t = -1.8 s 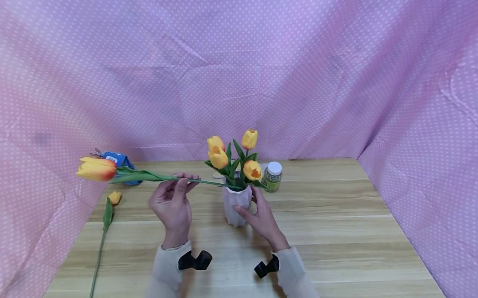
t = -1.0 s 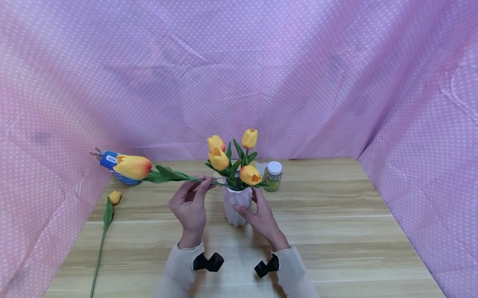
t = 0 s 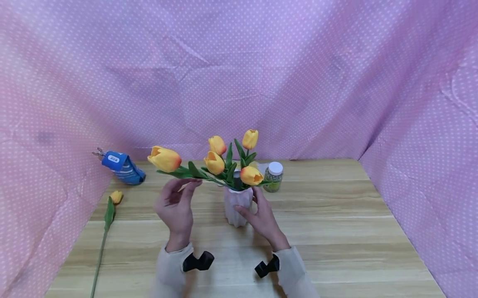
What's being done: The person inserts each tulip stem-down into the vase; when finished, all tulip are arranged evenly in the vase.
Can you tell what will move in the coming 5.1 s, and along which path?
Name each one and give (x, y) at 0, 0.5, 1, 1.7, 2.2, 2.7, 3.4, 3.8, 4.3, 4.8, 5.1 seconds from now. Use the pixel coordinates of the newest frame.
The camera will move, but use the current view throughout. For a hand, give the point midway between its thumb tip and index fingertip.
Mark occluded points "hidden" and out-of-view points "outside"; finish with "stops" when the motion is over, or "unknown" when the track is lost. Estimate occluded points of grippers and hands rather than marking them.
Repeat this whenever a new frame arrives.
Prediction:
yellow tulip with green stem: (190, 172) (191, 171) (194, 175) (215, 177) (226, 178) stops
left hand: (189, 178) (154, 171) (164, 174) (197, 184) (209, 188) (174, 187) (103, 177) (79, 194) (90, 220) (102, 232) (104, 240)

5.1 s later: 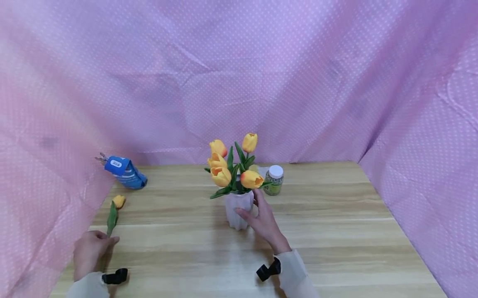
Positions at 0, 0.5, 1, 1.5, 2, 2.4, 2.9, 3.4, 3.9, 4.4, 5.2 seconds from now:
yellow tulip with green stem: (110, 229) (111, 229) (111, 230) (112, 228) (104, 222) (107, 218) (111, 212) (112, 209) (109, 201) (113, 193) (134, 181)
left hand: (106, 244) (102, 245) (110, 244) (113, 236) (106, 228) (112, 224) (120, 216) (120, 212) (118, 202) (122, 193) (140, 182)

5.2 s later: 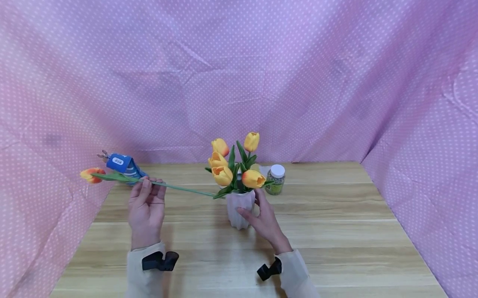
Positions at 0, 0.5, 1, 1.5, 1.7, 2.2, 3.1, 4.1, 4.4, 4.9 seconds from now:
yellow tulip with green stem: (134, 180) (143, 176) (144, 174) (145, 173) (144, 172) (165, 174) (190, 179) (189, 172) stops
left hand: (141, 180) (152, 176) (160, 175) (168, 174) (170, 173) (191, 177) (213, 183) (172, 184) (171, 179) (173, 172)

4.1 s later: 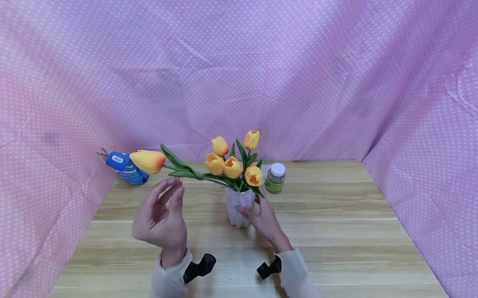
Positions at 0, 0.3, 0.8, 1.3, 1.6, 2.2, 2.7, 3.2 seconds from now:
yellow tulip with green stem: (188, 171) (188, 171) (189, 169) (199, 171) (203, 173) (216, 178) (225, 180) (225, 180)
left hand: (170, 183) (169, 178) (172, 171) (174, 179) (182, 184) (205, 194) (217, 195) (211, 196)

